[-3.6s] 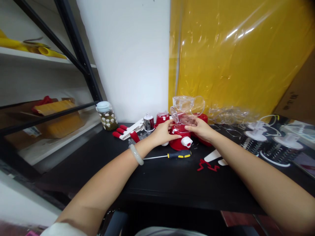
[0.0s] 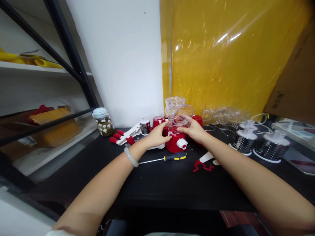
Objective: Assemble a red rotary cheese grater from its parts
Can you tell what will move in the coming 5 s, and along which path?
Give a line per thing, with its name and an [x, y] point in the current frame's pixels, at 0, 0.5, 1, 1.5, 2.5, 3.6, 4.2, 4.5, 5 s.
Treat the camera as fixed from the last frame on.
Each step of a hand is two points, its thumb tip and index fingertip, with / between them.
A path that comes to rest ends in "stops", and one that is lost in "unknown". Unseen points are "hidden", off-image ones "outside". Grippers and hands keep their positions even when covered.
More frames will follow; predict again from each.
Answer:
clear plastic grater housing: [177, 113] [177, 114] [177, 114] [178, 115] [178, 114] [180, 113] [186, 109] [186, 108] [192, 106]
left hand: [171, 137]/[171, 121] [177, 139]/[172, 122] [177, 136]/[172, 123] [177, 136]/[172, 123] [177, 139]/[173, 124] [183, 138]/[172, 125] [184, 137]/[174, 121] [182, 135]/[176, 122] [179, 144]/[171, 125]
right hand: [177, 129]/[177, 116] [177, 130]/[176, 118] [177, 130]/[175, 118] [179, 130]/[177, 118] [179, 130]/[177, 119] [175, 131]/[178, 117] [186, 121]/[180, 117] [194, 112]/[182, 121] [195, 111]/[187, 116]

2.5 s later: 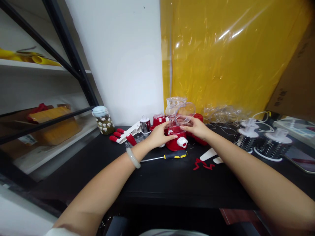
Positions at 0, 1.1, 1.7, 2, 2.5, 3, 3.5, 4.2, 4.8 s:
clear plastic grater housing: [178, 113] [180, 111] [187, 107] [186, 106] [192, 104] [191, 107] [186, 112] [180, 115] [183, 109]
left hand: [177, 137]/[173, 122] [183, 137]/[172, 123] [184, 136]/[174, 119] [182, 134]/[176, 120] [179, 143]/[171, 123] [181, 144]/[172, 127] [180, 146]/[174, 126] [184, 146]/[177, 129] [179, 128]/[175, 121]
right hand: [180, 128]/[177, 117] [175, 129]/[178, 115] [187, 119]/[180, 116] [194, 110]/[183, 119] [195, 109]/[187, 114] [188, 112]/[187, 116] [178, 122]/[184, 116] [176, 128]/[180, 118] [179, 120]/[182, 113]

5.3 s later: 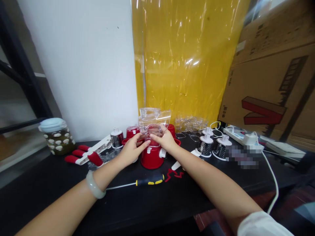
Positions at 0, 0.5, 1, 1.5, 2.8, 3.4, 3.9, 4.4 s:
clear plastic grater housing: [153, 124] [152, 126] [151, 127] [153, 128] [160, 123] [155, 127] stops
left hand: [151, 141]/[150, 135] [149, 143]/[150, 135] [149, 144]/[151, 135] [151, 152]/[152, 136] [150, 155]/[154, 150] [146, 141]/[142, 141] [148, 143]/[149, 141] [148, 145]/[150, 139]
right hand: [149, 137]/[153, 127] [151, 140]/[153, 130] [151, 142]/[154, 131] [152, 138]/[155, 131] [158, 130]/[161, 127] [152, 139]/[156, 131] [150, 141]/[155, 132] [151, 142]/[154, 132]

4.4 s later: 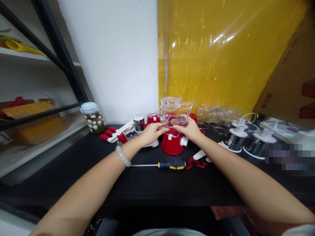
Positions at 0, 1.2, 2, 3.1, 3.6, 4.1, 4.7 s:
clear plastic grater housing: [175, 113] [175, 113] [175, 113] [175, 114] [175, 113] [167, 107] [135, 111]
left hand: [169, 130]/[170, 125] [168, 130]/[170, 125] [169, 132]/[171, 125] [119, 134]/[120, 126] [160, 131]/[153, 110] [165, 124]/[166, 114] [138, 121]/[132, 109]
right hand: [172, 127]/[176, 118] [174, 128]/[176, 119] [175, 128]/[175, 118] [190, 124]/[200, 99] [180, 120]/[189, 99] [177, 116]/[185, 89] [223, 109]/[220, 108]

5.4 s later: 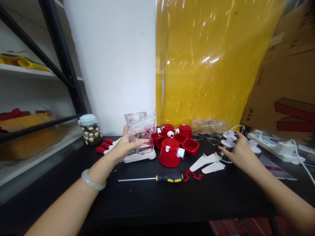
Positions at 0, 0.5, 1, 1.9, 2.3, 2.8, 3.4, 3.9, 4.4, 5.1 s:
clear plastic grater housing: [140, 132] [144, 134] [139, 130] [150, 136] [151, 139] [152, 139] [152, 140] [152, 139] [157, 143] [154, 143]
metal grater drum with white ends: [227, 150] [224, 148] [212, 127] [178, 134] [171, 139] [170, 140] [173, 140] [175, 137] [164, 143] [162, 143]
left hand: [144, 141]/[134, 123] [147, 144]/[137, 128] [143, 140]/[134, 125] [152, 153]/[139, 125] [153, 155]/[142, 128] [153, 153]/[141, 127] [153, 152]/[141, 127] [153, 154]/[141, 128] [156, 161]/[146, 130] [155, 160]/[145, 129]
right hand: [220, 145]/[236, 131] [217, 145]/[230, 131] [203, 133]/[222, 112] [174, 140]/[177, 127] [166, 147]/[170, 132] [163, 153]/[168, 135] [173, 144]/[171, 133] [175, 141]/[178, 131] [171, 141]/[175, 133] [175, 138]/[174, 132]

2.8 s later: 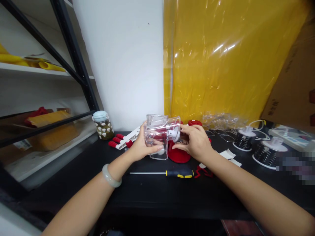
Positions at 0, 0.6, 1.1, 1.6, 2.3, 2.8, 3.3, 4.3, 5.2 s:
clear plastic grater housing: [160, 134] [160, 135] [161, 134] [166, 138] [163, 138] [162, 138] [163, 138] [166, 139] [165, 134]
metal grater drum with white ends: [180, 135] [183, 135] [185, 132] [174, 138] [171, 138] [169, 137] [170, 138] [170, 138] [163, 136]
left hand: [162, 148]/[150, 122] [162, 146]/[150, 122] [162, 149]/[150, 123] [166, 156]/[154, 125] [164, 154]/[154, 124] [164, 153]/[150, 122] [163, 156]/[149, 121] [168, 156]/[153, 124] [165, 148]/[148, 122]
right hand: [173, 148]/[177, 130] [183, 140]/[181, 128] [185, 136]/[187, 126] [181, 136]/[185, 128] [185, 133]/[183, 127] [182, 134]/[181, 123] [182, 137]/[184, 120] [175, 141]/[186, 121] [177, 138]/[177, 134]

